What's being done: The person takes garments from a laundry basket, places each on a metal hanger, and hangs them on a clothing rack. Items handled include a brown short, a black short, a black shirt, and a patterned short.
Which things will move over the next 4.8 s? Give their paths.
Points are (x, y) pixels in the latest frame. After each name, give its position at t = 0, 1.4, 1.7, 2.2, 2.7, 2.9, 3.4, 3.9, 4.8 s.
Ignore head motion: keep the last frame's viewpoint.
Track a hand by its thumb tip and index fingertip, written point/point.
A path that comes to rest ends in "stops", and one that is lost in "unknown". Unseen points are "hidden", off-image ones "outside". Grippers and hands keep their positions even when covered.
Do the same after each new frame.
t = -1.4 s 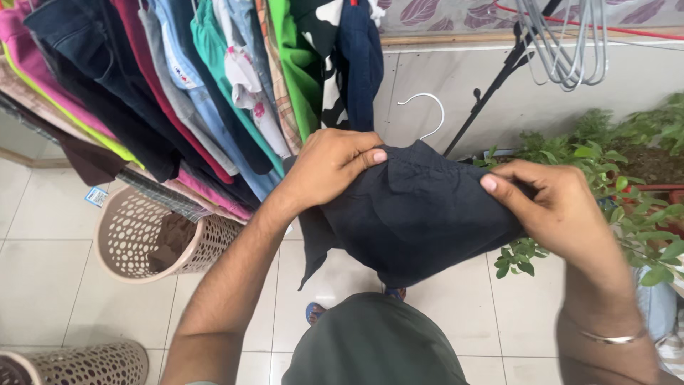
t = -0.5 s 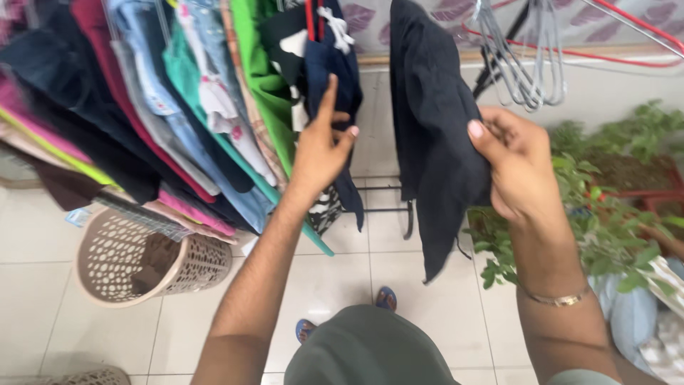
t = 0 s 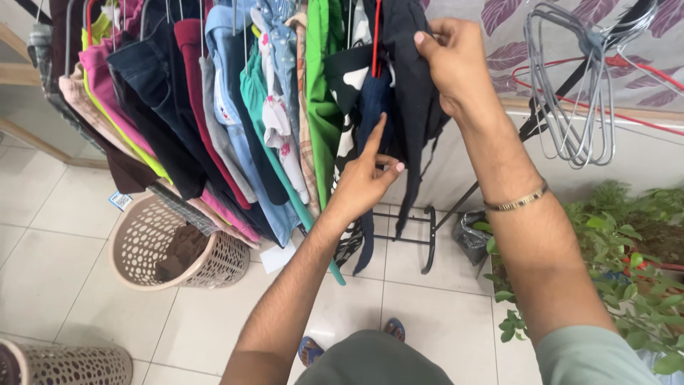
dark charcoal shorts: (411, 86) (400, 94) stops
metal hanger with blue-grey neck: hidden hidden (657, 70) (446, 129) (297, 145) (246, 175) (112, 220) (153, 218) (183, 216)
brown shorts: (182, 251) (182, 251) (182, 251) (182, 251) (182, 251) (182, 251) (182, 251) (182, 251) (209, 239)
left hand: (402, 168)/(379, 113) (530, 192)/(529, 171) (522, 191)/(520, 171) (462, 154)/(414, 90) (323, 186)/(270, 113) (268, 217)/(199, 138) (175, 232)/(89, 218) (183, 252)/(173, 231) (237, 267)/(238, 258)
right hand: (415, 32)/(409, 29) (593, 104)/(608, 103) (648, 93)/(660, 92) (442, 229)/(452, 226) (338, 243)/(349, 237) (289, 253)/(297, 244) (139, 231)/(150, 210) (152, 234)/(156, 234) (179, 233)/(180, 235)

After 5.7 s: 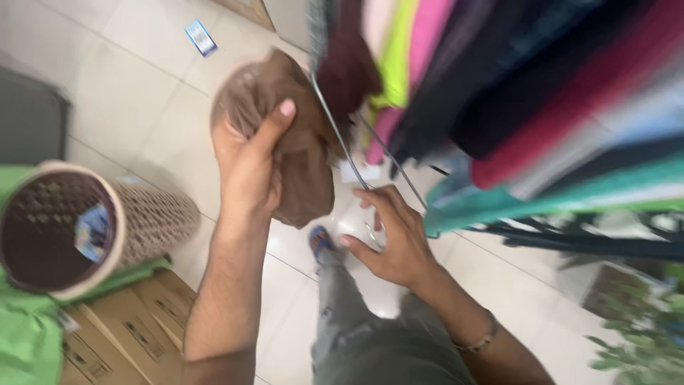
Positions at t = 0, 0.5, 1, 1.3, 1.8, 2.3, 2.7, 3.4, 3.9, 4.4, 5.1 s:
metal hanger with blue-grey neck: (361, 171) outside outside outside outside outside outside outside outside outside outside
brown shorts: (289, 139) outside outside outside outside outside outside outside outside outside outside
left hand: (286, 112)/(280, 90) outside outside outside outside outside outside outside outside outside outside
right hand: (343, 243)/(354, 192) outside outside outside outside outside outside outside outside outside outside

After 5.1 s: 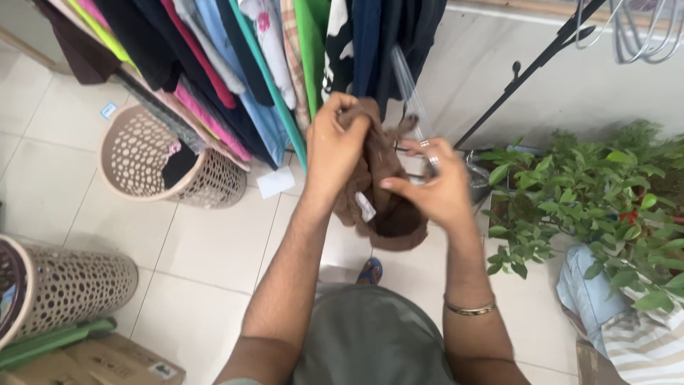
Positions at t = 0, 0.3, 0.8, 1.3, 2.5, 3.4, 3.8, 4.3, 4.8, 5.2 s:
metal hanger with blue-grey neck: (419, 123) (458, 104) (466, 106) (555, 149) (419, 159) (459, 148) (438, 166) (447, 141) (450, 139) (441, 123)
brown shorts: (379, 187) (380, 193) (368, 182) (333, 178) (402, 194) (444, 192) (410, 172) (439, 188) (432, 190) (431, 176)
left hand: (359, 116)/(359, 110) (333, 154)/(347, 143) (299, 123)/(302, 100) (333, 122)/(343, 93) (357, 114)/(375, 42) (368, 109)/(381, 89) (380, 94)/(393, 75) (390, 132)/(380, 117) (365, 122)/(358, 120) (360, 116)/(347, 114)
right hand: (385, 188)/(404, 150) (436, 144)/(444, 140) (431, 146)/(450, 140) (597, 161)/(574, 123) (433, 174)/(421, 164) (480, 157)/(461, 149) (438, 177)/(426, 167) (465, 150)/(449, 149) (630, 156)/(647, 128) (563, 166)/(568, 147)

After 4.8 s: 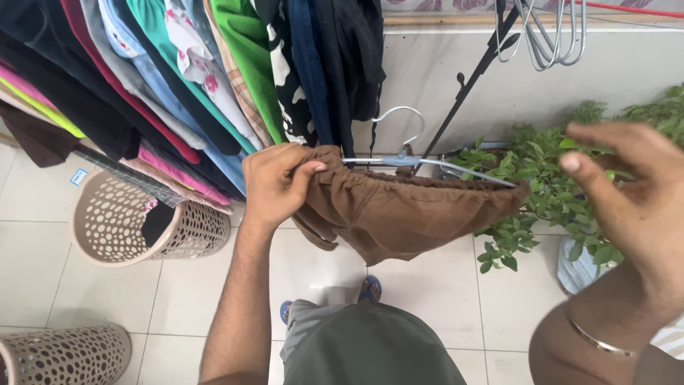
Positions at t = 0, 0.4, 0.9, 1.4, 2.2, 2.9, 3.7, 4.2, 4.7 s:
metal hanger with blue-grey neck: (404, 161) (394, 147) (412, 150) (415, 161) (441, 164) (456, 169) (482, 155) (470, 101) outside
brown shorts: (395, 212) (392, 198) (390, 197) (379, 186) (422, 206) (436, 210) (440, 204) (462, 185) (440, 116)
left hand: (321, 158)/(314, 156) (316, 153)/(303, 151) (337, 151)/(325, 154) (244, 97)/(261, 107) (323, 132)/(328, 109) (346, 170)/(381, 140) (353, 165)/(345, 135) (414, 169)/(409, 130) (383, 117)/(334, 56)
right hand: (562, 158)/(573, 131) (512, 170)/(514, 152) (448, 154)/(447, 138) (465, 177)/(459, 171) (494, 183)/(488, 178) (485, 181)/(485, 178) (510, 174)/(504, 173) (485, 148)/(477, 124) outside

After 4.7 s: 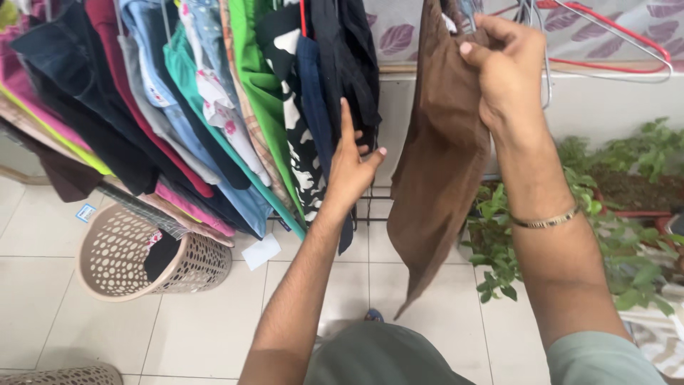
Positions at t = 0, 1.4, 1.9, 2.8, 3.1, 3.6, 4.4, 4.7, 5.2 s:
brown shorts: (438, 150) (361, 92) stops
thin wire hanger: hidden hidden hidden (532, 34) (387, 84) (146, 126) (29, 242) (111, 231) (164, 229)
left hand: (385, 150)/(339, 97) (453, 170)/(443, 141) (488, 131)/(481, 95) (471, 102)/(469, 73) (363, 68)/(387, 41) (166, 152)/(157, 93) (125, 276)/(78, 254) (140, 260)/(137, 249) (199, 251)/(206, 246)
right hand: (461, 45)/(472, 11) (485, 58)/(508, 51) (494, 77)/(514, 80) (513, 65)/(519, 74) (386, 166)/(393, 163) (184, 242)/(191, 237) (52, 266)/(63, 264) (114, 238)/(124, 242) (161, 232)/(170, 237)

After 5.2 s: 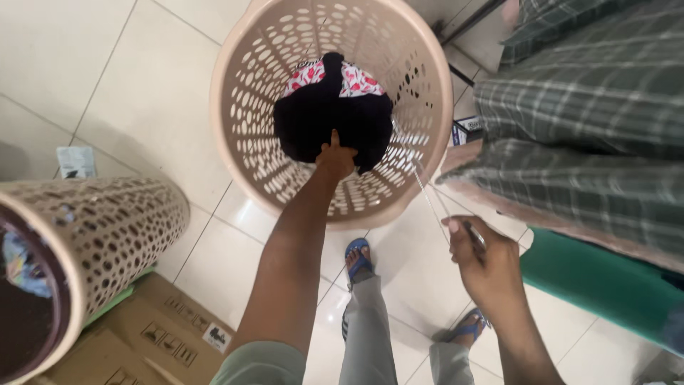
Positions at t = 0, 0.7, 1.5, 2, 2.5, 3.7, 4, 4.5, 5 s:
thin wire hanger: (438, 203) (420, 203) hidden hidden hidden hidden hidden hidden hidden
black shorts with white drawstring: (332, 123) (326, 120) hidden hidden hidden outside outside hidden hidden
left hand: (351, 164)/(359, 154) (335, 131)/(340, 126) unknown
right hand: (452, 224)/(447, 226) (444, 243)/(443, 241) unknown

